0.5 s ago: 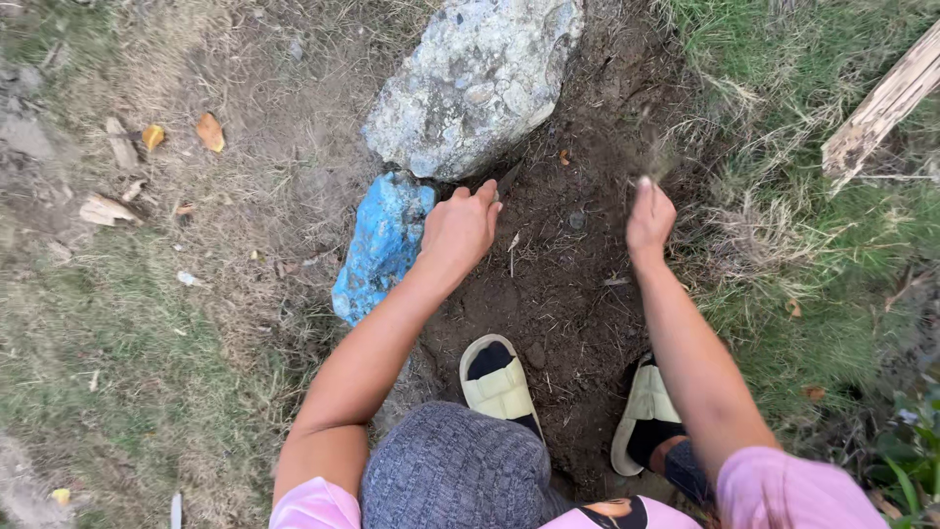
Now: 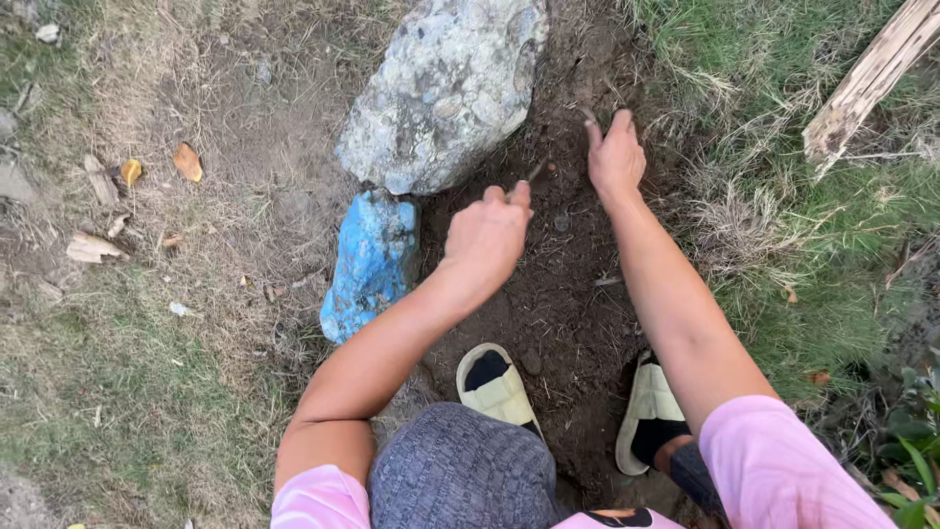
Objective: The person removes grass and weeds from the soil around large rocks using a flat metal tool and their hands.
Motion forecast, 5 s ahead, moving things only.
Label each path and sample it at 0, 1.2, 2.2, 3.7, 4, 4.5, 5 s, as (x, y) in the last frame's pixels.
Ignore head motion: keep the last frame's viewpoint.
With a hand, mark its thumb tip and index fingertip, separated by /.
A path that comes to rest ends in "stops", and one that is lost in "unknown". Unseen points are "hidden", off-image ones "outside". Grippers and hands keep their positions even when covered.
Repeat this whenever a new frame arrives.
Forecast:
flat metal blade tool: (529, 178) (543, 165) (549, 166) (518, 158) (526, 157) (545, 154) (624, 203)
pile of pulled grass and weeds: (739, 228) (739, 228) (739, 228) (739, 228) (739, 228) (739, 228) (708, 217)
small tuft of weeds: hidden hidden (600, 133) (622, 153) (601, 150) (780, 188) hidden
left hand: (516, 216)/(514, 188) (522, 205)/(529, 169) (536, 182)/(528, 165) (506, 184)/(501, 158) (514, 182)/(511, 156) (531, 190)/(531, 160) (604, 231)/(610, 199)
right hand: (595, 121)/(615, 122) (659, 144)/(650, 161) (596, 143)/(607, 147) (605, 158)/(616, 160) (582, 177)/(592, 179) (751, 194)/(778, 184) (689, 211)/(757, 237)

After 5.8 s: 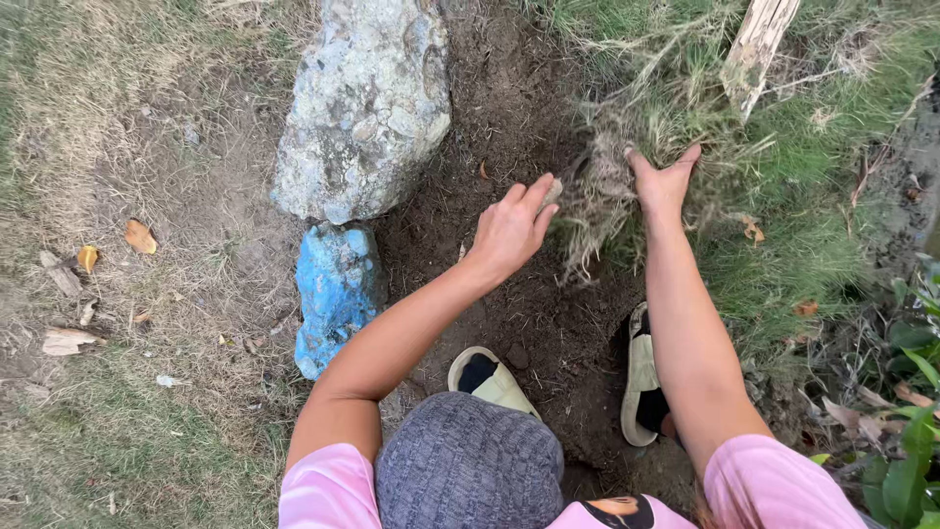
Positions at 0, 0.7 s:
right hand: (628, 151)/(703, 139) (590, 168)/(673, 138)

